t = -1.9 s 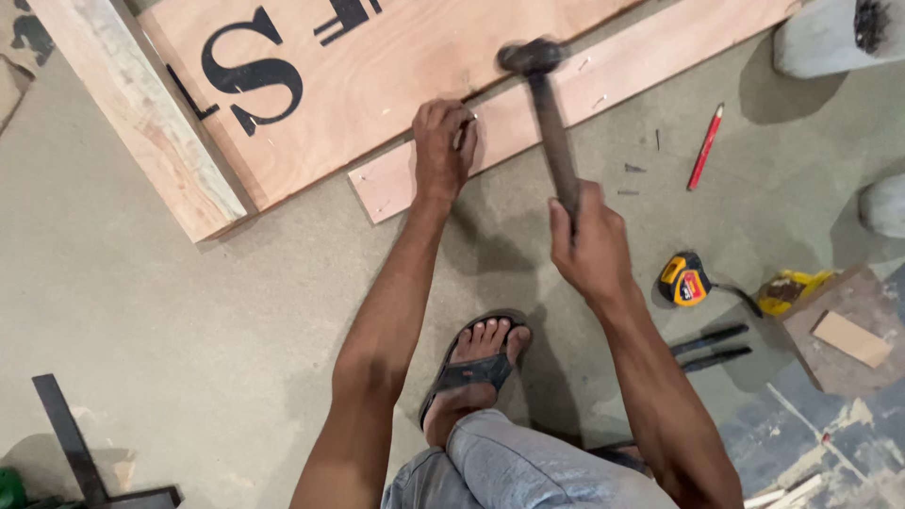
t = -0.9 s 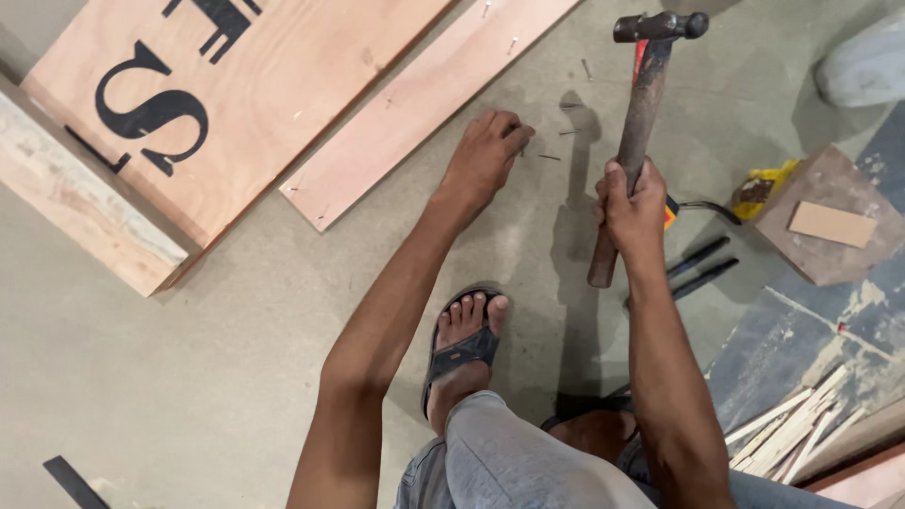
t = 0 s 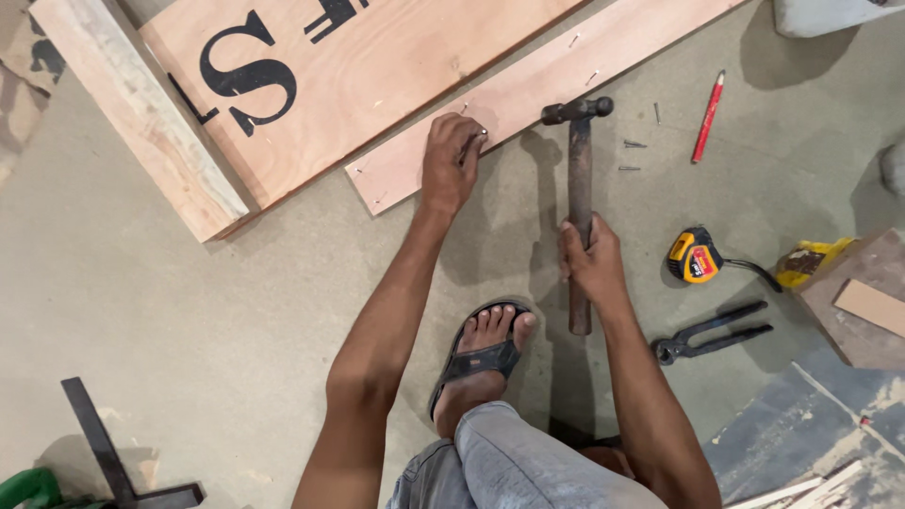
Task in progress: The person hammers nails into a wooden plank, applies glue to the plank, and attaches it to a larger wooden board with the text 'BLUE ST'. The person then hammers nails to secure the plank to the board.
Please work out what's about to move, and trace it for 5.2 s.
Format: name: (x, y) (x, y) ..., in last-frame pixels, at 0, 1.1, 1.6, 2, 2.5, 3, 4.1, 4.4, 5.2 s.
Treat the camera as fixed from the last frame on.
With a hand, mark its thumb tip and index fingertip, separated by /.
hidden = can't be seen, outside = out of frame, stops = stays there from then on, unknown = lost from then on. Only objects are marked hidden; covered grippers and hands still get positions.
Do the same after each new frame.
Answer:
ball-peen hammer: (580, 198) (541, 166) (532, 165) (621, 192) (654, 189) (650, 189) (619, 151) (588, 123) (568, 151)
narrow wooden plank: (552, 78) (552, 78) (552, 78) (483, 134) (435, 167) stops
small steel nail: (482, 133) (481, 132) (359, 235) stops
small steel nail: hidden hidden hidden hidden hidden (628, 158) (510, 96) stops
left hand: (481, 136)/(477, 127) (479, 143)/(475, 133) (447, 131)/(442, 93) (371, 204)/(359, 176) (607, 167)/(615, 152) (625, 167)/(631, 155) (515, 97)/(511, 91) (513, 105)/(508, 99) (487, 107)/(488, 81)
right hand: (564, 221)/(567, 230) (547, 217)/(565, 210) (534, 212)/(552, 203) (601, 221)/(602, 232) (629, 196)/(630, 203) (628, 202)/(631, 209) (593, 190)/(599, 198) (585, 179)/(604, 166) (580, 190)/(597, 188)

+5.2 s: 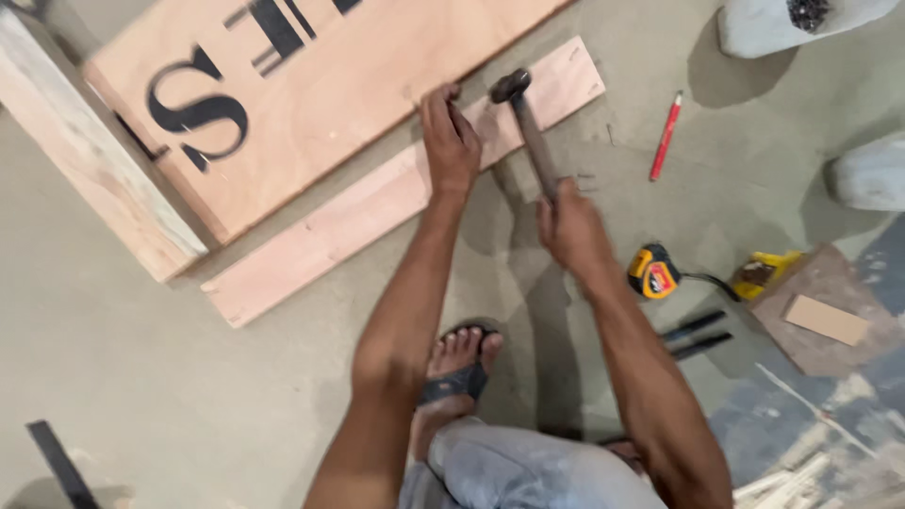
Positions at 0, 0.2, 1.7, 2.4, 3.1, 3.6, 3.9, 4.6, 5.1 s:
ball-peen hammer: (537, 153) (575, 140) (633, 199) (627, 202) (622, 200) (616, 186) (592, 180) (639, 178) (744, 198)
small steel nail: hidden hidden hidden (554, 140) (530, 118) (534, 120) (532, 134) stops
left hand: (456, 112)/(455, 86) (457, 112)/(456, 84) (565, 172)/(571, 163) (537, 152)/(542, 135) (513, 129)/(514, 121) (520, 128)/(518, 120) (518, 135)/(518, 128) (491, 120)/(498, 92) (619, 202)/(612, 143)
right hand: (551, 190)/(568, 187) (569, 179)/(581, 180) (603, 214)/(602, 224) (599, 213)/(598, 225) (597, 217)/(595, 229) (593, 228)/(609, 214) (579, 223)/(597, 218) (610, 217)/(630, 216) (707, 230)/(744, 222)

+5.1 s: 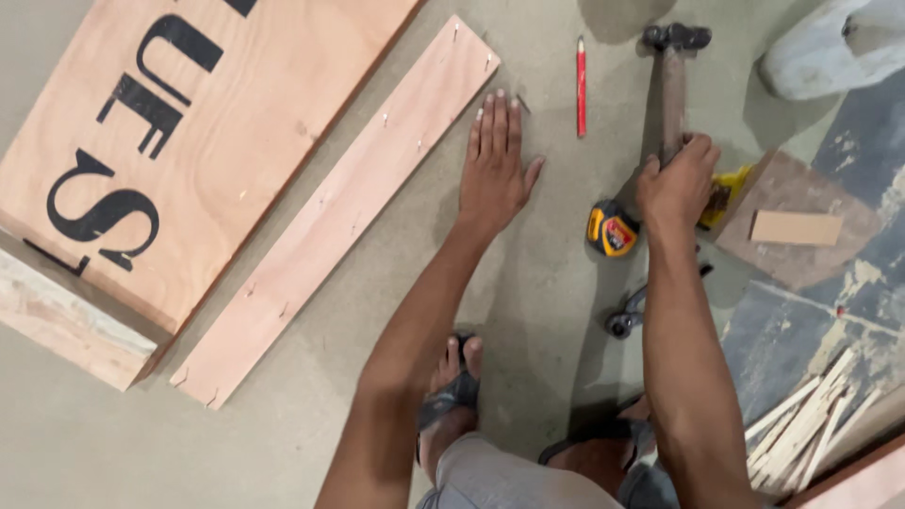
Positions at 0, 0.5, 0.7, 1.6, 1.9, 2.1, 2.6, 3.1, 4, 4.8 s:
ball-peen hammer: (673, 120) (654, 128) (670, 123) stops
narrow wooden plank: (342, 209) (342, 209) (342, 209) (394, 166) (421, 179) (326, 291) stops
yellow glue tub: (725, 198) (725, 198) (725, 198) (725, 198) (725, 198) (725, 198) (667, 157) (527, 171) (407, 183) (416, 142)
brown slab lid with wood strip: (795, 221) (795, 221) (795, 221) (795, 221) (795, 221) (773, 188) (746, 165) (585, 146) (688, 176) (688, 176)
left hand: (542, 166)/(511, 108) (551, 172)/(549, 117) (469, 194)/(442, 143) (382, 127)/(371, 130) (441, 119)/(438, 87) (559, 165)/(576, 137) (602, 217)/(618, 139) (546, 196)/(518, 126) (442, 204)/(378, 157) (447, 169)/(377, 117)
right hand: (649, 163)/(685, 144) (608, 149)/(665, 116) (560, 156)/(600, 119) (581, 185)/(599, 161) (786, 227)/(836, 243) (762, 209)/(747, 199) (734, 198)/(740, 162) (594, 159)/(625, 107) (557, 138)/(621, 86) (452, 193)/(453, 126)

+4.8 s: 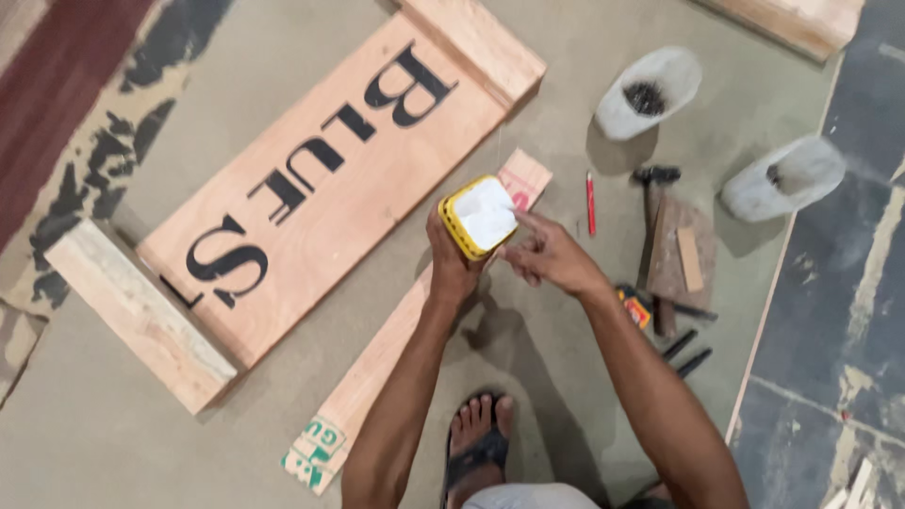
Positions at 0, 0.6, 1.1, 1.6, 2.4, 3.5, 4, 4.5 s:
yellow glue tub: (479, 216) (457, 201) (453, 205) (427, 213) (404, 224) (454, 199) (441, 209) (435, 210)
left hand: (497, 241)/(449, 201) (484, 222)/(423, 195) (481, 222)/(423, 200) (455, 230)/(397, 211) (432, 250)/(363, 224) (469, 228)/(414, 190) (468, 236)/(406, 199) (461, 235)/(398, 206)
right hand: (505, 254)/(504, 210) (523, 184)/(526, 158) (520, 193)/(519, 160) (496, 220)/(508, 181) (442, 283)/(466, 236) (516, 256)/(502, 224) (550, 203)/(562, 162) (507, 245)/(525, 198)

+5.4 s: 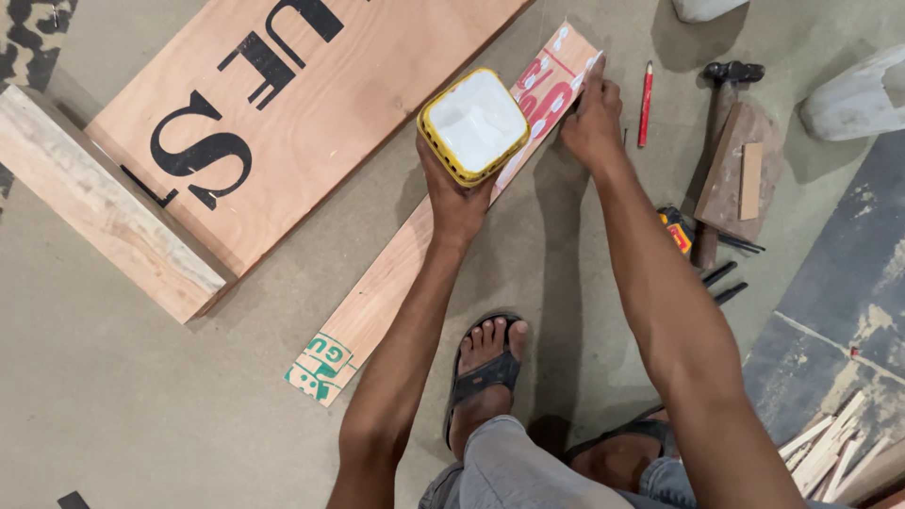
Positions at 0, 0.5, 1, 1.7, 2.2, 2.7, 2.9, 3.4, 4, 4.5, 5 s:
narrow wooden plank: (441, 215) (441, 215) (441, 215) (441, 215) (441, 215) (441, 215) (465, 210) (526, 155) (542, 129) stops
yellow glue tub: (474, 126) (466, 128) (486, 152) (475, 116) (443, 126) (433, 135) (418, 129) (419, 129) (493, 156) (487, 117) (439, 138)
left hand: (504, 164)/(431, 116) (494, 163)/(423, 120) (482, 184)/(467, 125) (504, 149)/(428, 107) (474, 159)/(403, 118) (464, 163)/(390, 129) (455, 164)/(371, 135) (457, 162)/(375, 128) (483, 179)/(466, 130) (511, 150)/(443, 106) (468, 164)/(395, 131)
right hand: (577, 116)/(605, 56) (542, 179)/(559, 120) (511, 229)/(503, 146) (585, 134)/(595, 87) (548, 136)/(578, 84) (490, 218)/(506, 160) (481, 265)/(465, 193) (526, 192)/(481, 139) (497, 238)/(499, 151) (562, 191)/(536, 155) (542, 143)/(557, 92)

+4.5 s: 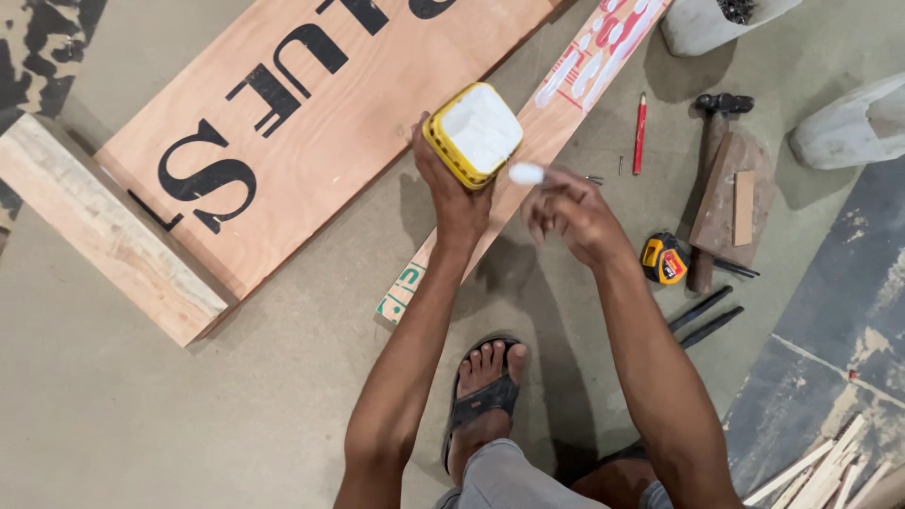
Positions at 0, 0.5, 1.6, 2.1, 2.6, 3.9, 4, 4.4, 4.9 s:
yellow glue tub: (472, 134) (426, 155) (388, 162) (457, 179) (464, 139) (433, 164) (435, 161) (437, 166) (468, 169)
left hand: (497, 165)/(429, 124) (456, 180)/(382, 149) (426, 189)/(337, 158) (457, 202)/(420, 157) (489, 168)/(419, 128) (461, 189)/(388, 159) (462, 187)/(389, 156) (464, 192)/(393, 157) (477, 194)/(435, 153)
right hand: (547, 205)/(521, 170) (529, 157)/(542, 108) (439, 253)/(460, 199) (468, 257)/(453, 172) (564, 182)/(555, 137) (488, 277)/(507, 213) (486, 283)/(503, 220) (551, 164)/(576, 97) (512, 237)/(501, 167)

